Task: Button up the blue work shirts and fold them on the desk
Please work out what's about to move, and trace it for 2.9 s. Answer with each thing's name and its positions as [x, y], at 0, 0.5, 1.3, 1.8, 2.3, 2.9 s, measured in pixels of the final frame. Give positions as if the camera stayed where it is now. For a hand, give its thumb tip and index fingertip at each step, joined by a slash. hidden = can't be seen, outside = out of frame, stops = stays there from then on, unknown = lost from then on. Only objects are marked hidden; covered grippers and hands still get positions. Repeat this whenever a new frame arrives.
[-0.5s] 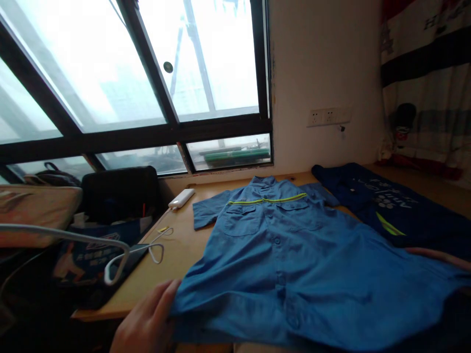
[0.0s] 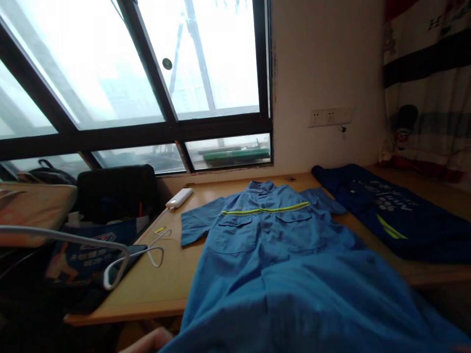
blue work shirt with yellow stripe: [277, 255] [275, 257] [266, 249] stops

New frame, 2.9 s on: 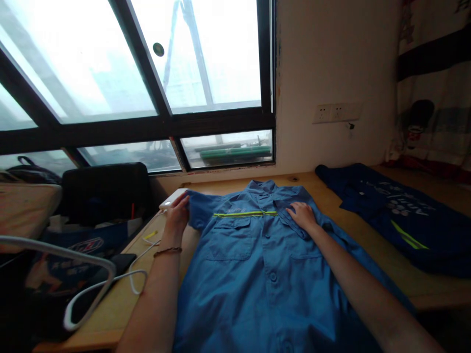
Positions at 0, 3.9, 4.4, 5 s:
black smartphone: [120, 265] [105, 279] [107, 276] [78, 305]
left hand: [189, 199]/[188, 194] [110, 286]/[92, 289] [112, 290]/[90, 288] [91, 323]/[32, 323]

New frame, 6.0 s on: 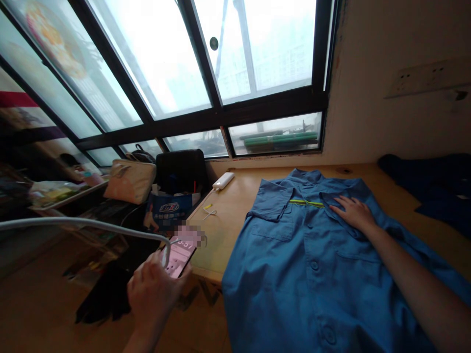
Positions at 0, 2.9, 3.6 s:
blue work shirt with yellow stripe: [314, 253] [334, 223] [338, 250]
left hand: [186, 264]/[162, 252] [272, 172]/[270, 165] [254, 216]/[254, 213]
right hand: [332, 207]/[335, 198] [417, 163]/[413, 149] [457, 268]/[440, 260]

